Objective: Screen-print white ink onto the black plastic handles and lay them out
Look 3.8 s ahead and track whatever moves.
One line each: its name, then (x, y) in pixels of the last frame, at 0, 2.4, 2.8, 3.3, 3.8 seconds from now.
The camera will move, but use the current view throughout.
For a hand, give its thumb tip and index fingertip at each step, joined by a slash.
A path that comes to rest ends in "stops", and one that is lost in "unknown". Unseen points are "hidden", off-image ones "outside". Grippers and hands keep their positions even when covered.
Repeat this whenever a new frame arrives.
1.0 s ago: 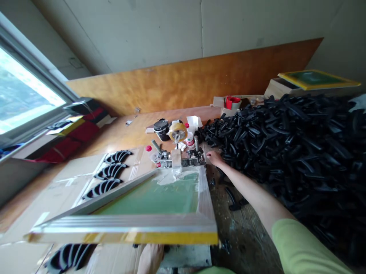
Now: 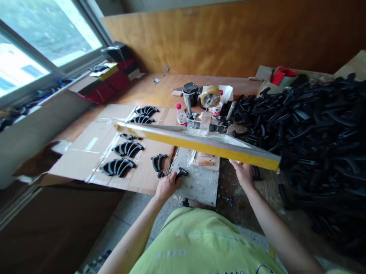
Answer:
screen-printing frame with green mesh and yellow edge: (200, 142) (200, 142) (200, 142) (200, 142) (188, 170)
black plastic handle: hidden (245, 159) (255, 152) (201, 157) hidden
right hand: (230, 159)/(231, 156) (246, 162)/(242, 158) (251, 154)/(250, 150) (202, 160)/(198, 158) (229, 140)/(228, 135)

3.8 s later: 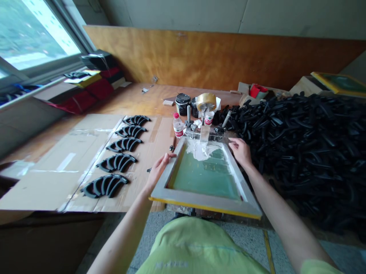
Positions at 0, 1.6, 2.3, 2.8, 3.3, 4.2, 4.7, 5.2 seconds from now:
screen-printing frame with green mesh and yellow edge: (203, 174) (217, 141) (210, 144) (210, 144) (203, 173) (200, 177) (202, 177) (213, 145)
small wooden squeegee: (205, 135) (205, 135) (205, 135) (205, 135) (205, 135) (201, 157) (203, 136) (204, 128)
black plastic handle: hidden (205, 163) (144, 182) (150, 177) stops
left hand: (169, 155)/(176, 156) (167, 133)/(175, 134) (147, 180)/(150, 189) (157, 151)/(161, 155) (168, 159)/(174, 157) (176, 175)/(175, 169) (168, 162)/(174, 161) (180, 156)/(186, 156)
right hand: (229, 144)/(227, 139) (223, 152)/(222, 148) (235, 154)/(239, 151) (210, 164)/(206, 162) unknown

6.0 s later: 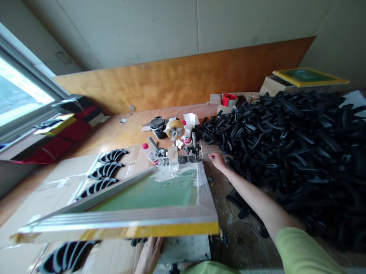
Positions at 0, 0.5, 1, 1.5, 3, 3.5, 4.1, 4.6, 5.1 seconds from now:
black plastic handle: hidden hidden hidden (159, 231) (160, 232) (188, 208) (215, 185) hidden hidden
black plastic handle: hidden hidden hidden hidden hidden hidden (241, 184) (235, 179) (180, 196)
small white wiping tissue: (211, 156) (211, 156) (210, 157) (169, 214) (204, 157) (207, 158) stops

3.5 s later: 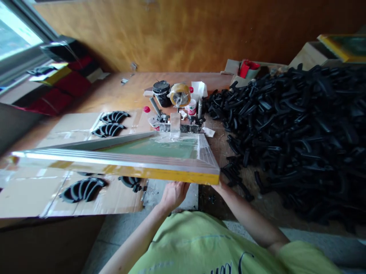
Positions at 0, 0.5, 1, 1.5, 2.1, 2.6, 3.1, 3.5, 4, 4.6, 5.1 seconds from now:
screen-printing frame with green mesh and yellow edge: (154, 151) (154, 151) (154, 151) (154, 151) (152, 160) (169, 179) (167, 179) (167, 179) (140, 169) (143, 151) (143, 151)
small wooden squeegee: (175, 123) (175, 123) (175, 123) (175, 123) (175, 123) (174, 141) (165, 168) (159, 172) (153, 131) stops
black plastic handle: (184, 172) (212, 157) hidden hidden hidden hidden hidden hidden hidden hidden hidden
black plastic handle: hidden (238, 160) (233, 155) (178, 161) (179, 161) hidden hidden hidden hidden (147, 184) (122, 185)
left hand: (187, 183)/(187, 182) (214, 163)/(211, 156) (180, 179)/(182, 176) (141, 179)/(147, 176) (101, 149)/(120, 141) (144, 177)/(148, 167) (144, 177)/(149, 167) (143, 177)/(148, 167) (93, 149)/(121, 145) (140, 182)/(149, 187) (124, 183)/(129, 194)

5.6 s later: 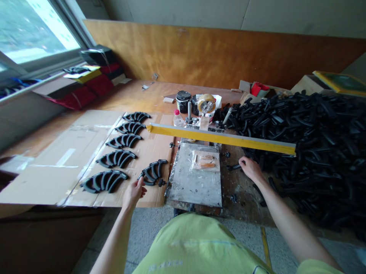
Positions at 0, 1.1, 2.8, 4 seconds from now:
screen-printing frame with green mesh and yellow edge: (212, 138) (203, 171) (208, 151) (209, 136)
black plastic handle: (145, 180) (141, 180) hidden (139, 191)
left hand: (144, 177)/(145, 185) (168, 155)/(175, 155) (167, 135)/(175, 137) (139, 192)/(142, 193)
right hand: (239, 163)/(238, 163) (229, 150)/(226, 145) (226, 141)/(225, 142) (156, 172)/(160, 170)

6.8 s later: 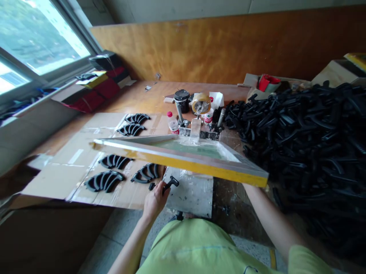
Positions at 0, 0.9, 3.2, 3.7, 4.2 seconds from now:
black plastic handle: (169, 184) (165, 188) (236, 181) hidden hidden
black plastic handle: hidden hidden (245, 167) (201, 168) hidden
small white wiping tissue: hidden (171, 190) (223, 138) stops
left hand: (168, 189)/(167, 187) (162, 193)/(163, 191) (235, 188)/(233, 181) (195, 189)/(197, 189) (174, 186)/(175, 186)
right hand: (229, 158)/(228, 156) (178, 197)/(168, 190) (242, 161)/(245, 165) (203, 169)/(197, 166) unknown

